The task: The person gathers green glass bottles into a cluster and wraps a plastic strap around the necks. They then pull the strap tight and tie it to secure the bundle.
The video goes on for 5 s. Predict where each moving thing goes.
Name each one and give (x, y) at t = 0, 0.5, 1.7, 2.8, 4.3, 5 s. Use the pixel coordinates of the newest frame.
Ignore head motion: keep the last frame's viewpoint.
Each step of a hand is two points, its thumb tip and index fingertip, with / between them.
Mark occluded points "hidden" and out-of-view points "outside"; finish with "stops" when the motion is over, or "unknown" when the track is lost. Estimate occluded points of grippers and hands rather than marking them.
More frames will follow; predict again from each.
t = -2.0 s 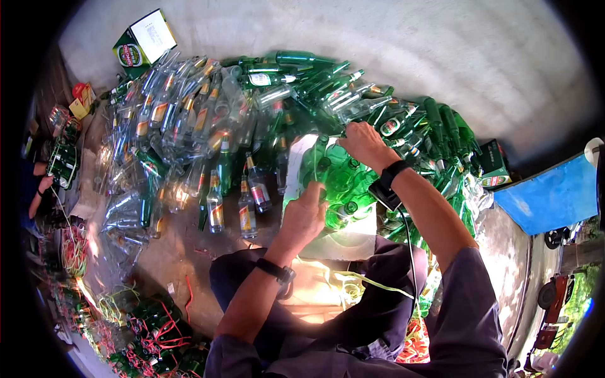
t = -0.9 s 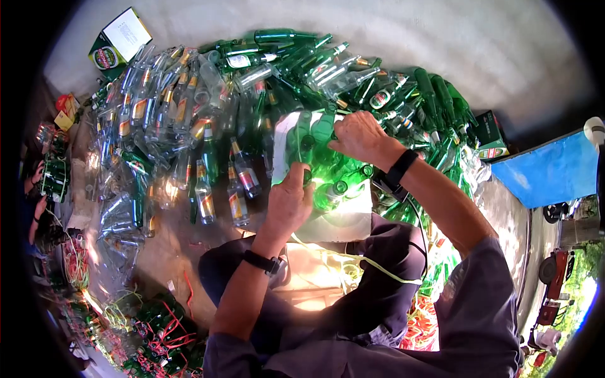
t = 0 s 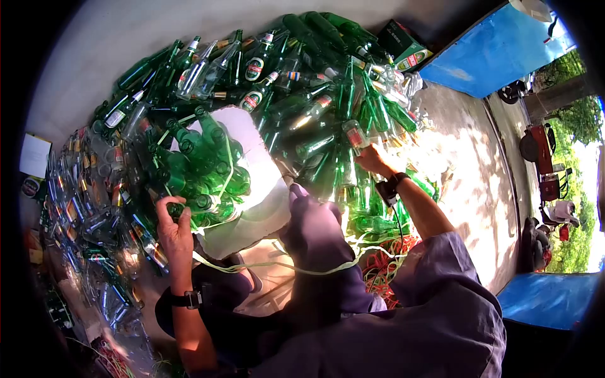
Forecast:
cluster of green glass bottles: (200, 170) (207, 167) (180, 191) hidden (181, 193) (183, 193)
green glass bottle: (376, 224) (374, 222) (139, 226) (134, 217) (145, 217) (151, 217)
right hand: (355, 156)/(363, 159) (380, 230)/(390, 228) (221, 174)/(216, 133) (152, 169)/(161, 146) (148, 180)/(154, 155) (156, 181)/(162, 154)

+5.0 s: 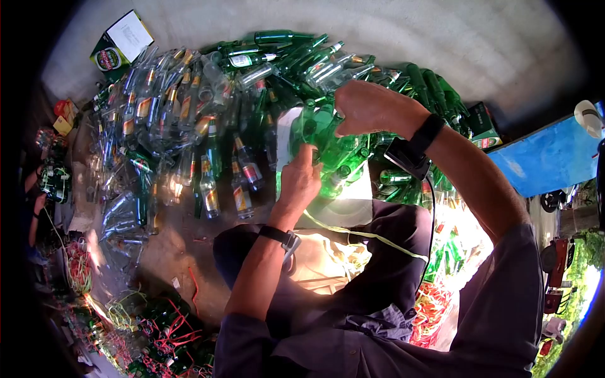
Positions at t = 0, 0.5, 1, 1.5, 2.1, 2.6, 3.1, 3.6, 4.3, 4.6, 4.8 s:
green glass bottle: (339, 146) (338, 139) (338, 145) (334, 152) (328, 152) hidden hidden hidden hidden hidden hidden
yellow-green plastic strap: (345, 231) (345, 231) (345, 231) (345, 231) (345, 231) (345, 231) (318, 197) (318, 204) (321, 210) (347, 200) (354, 183)
right hand: (341, 127)/(355, 113) (340, 115)/(360, 104) (331, 120)/(351, 111) (324, 130)/(355, 131) (328, 132)/(335, 144) (342, 152)/(344, 138) (310, 205)/(307, 205) (321, 214)/(316, 228) (331, 225)/(324, 238) (357, 213)/(365, 221) (371, 192)/(375, 194)

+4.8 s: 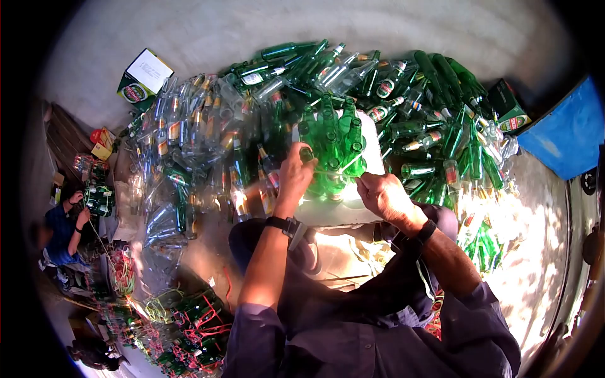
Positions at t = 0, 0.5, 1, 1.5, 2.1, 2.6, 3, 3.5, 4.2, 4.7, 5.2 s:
yellow-green plastic strap: (342, 176) (339, 163) (335, 160) (341, 165) (341, 166) (345, 164) (342, 165) (349, 160) (347, 160) (340, 161) (343, 162)
left hand: (314, 157)/(308, 149) (314, 156)/(309, 151) (315, 157)/(309, 150) (316, 158)/(308, 152) (313, 162)/(304, 153) (345, 166)/(347, 143) (339, 166)/(349, 134) (339, 164)/(349, 135) (338, 167)/(339, 152) (318, 153)/(327, 153) (327, 148)/(327, 146)
right hand: (359, 183)/(366, 185) (351, 156)/(362, 161) (353, 159)/(359, 168) (356, 158)/(359, 172) (350, 164)/(354, 165) (342, 165)/(344, 163) (334, 163)/(342, 171) (343, 174)/(350, 182) (348, 169)/(352, 180) (345, 165)/(344, 176) (358, 190)/(357, 191)

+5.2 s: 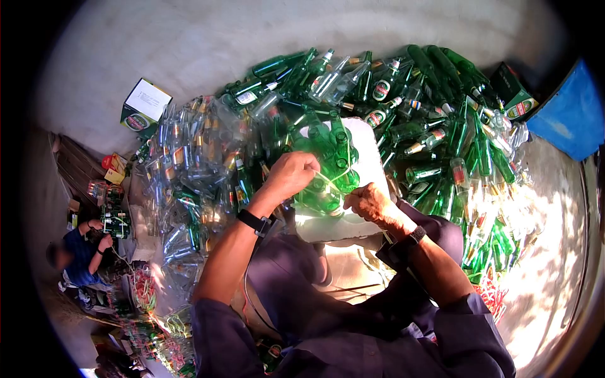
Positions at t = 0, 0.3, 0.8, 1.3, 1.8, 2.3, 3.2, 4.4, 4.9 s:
yellow-green plastic strap: (330, 182) (323, 180) (322, 177) (323, 174) (319, 176) (324, 178) (320, 173) stops
left hand: (312, 169)/(313, 167) (309, 169)/(312, 168) (306, 169)/(308, 168) (303, 156)/(307, 150) (297, 164)/(302, 157) (312, 170)/(303, 167) (303, 160)/(301, 155) (312, 143)/(313, 144) (307, 146)/(313, 148)
right hand: (351, 208)/(350, 208) (343, 192)/(342, 190) (332, 192)/(335, 197) (332, 187)/(338, 193) (330, 186)/(336, 194) (328, 186)/(336, 195) (327, 189)/(334, 196) (328, 185)/(331, 188) (329, 185)/(329, 188)

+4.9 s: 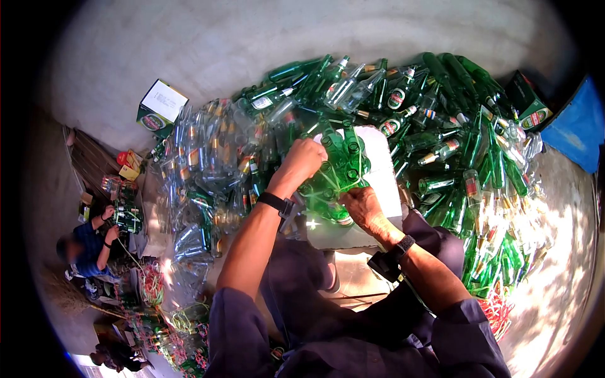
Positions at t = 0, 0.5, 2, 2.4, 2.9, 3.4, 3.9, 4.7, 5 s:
cluster of green glass bottles: (335, 170) (336, 172) (322, 181) (323, 179) (322, 182) (329, 177) (331, 176) (335, 173) (335, 169)
yellow-green plastic strap: (333, 180) (335, 188) (355, 200) (355, 199) (355, 203) (355, 200) (356, 174) (362, 167) (356, 169)
left hand: (319, 155)/(325, 157) (315, 164)/(330, 157) (335, 201)/(333, 179) (335, 197)/(332, 174) (331, 193)/(330, 173) (333, 196)/(334, 171) (335, 196)/(336, 170) (336, 195)/(337, 170) (342, 168)/(346, 155)
right hand: (339, 195)/(340, 197) (356, 205)/(358, 208) (358, 204)/(367, 218) (360, 208)/(366, 220) (361, 209)/(370, 218) (364, 205)/(375, 212) (363, 175)/(374, 178) (363, 166)/(364, 174) (362, 170)/(371, 174)

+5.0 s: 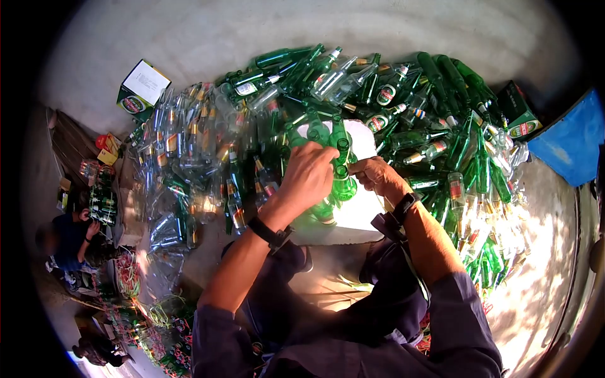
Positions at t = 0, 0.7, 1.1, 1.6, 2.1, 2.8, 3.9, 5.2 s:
yellow-green plastic strap: (344, 166) (344, 168) (352, 176) (375, 163) (344, 164) (328, 159) (350, 171) (355, 163)
left hand: (330, 165)/(336, 151) (324, 165)/(342, 154) (323, 167)/(343, 155) (325, 166)/(344, 156) (316, 168)/(322, 158) (299, 154)/(305, 150) (326, 182)/(343, 155) (315, 185)/(340, 164)
right hand: (350, 167)/(358, 172) (346, 169)/(357, 171) (356, 178)/(362, 184) (403, 162)/(409, 162) (361, 160)/(368, 164) (347, 165)/(351, 170) (358, 170)/(365, 176) (366, 160)/(380, 164)

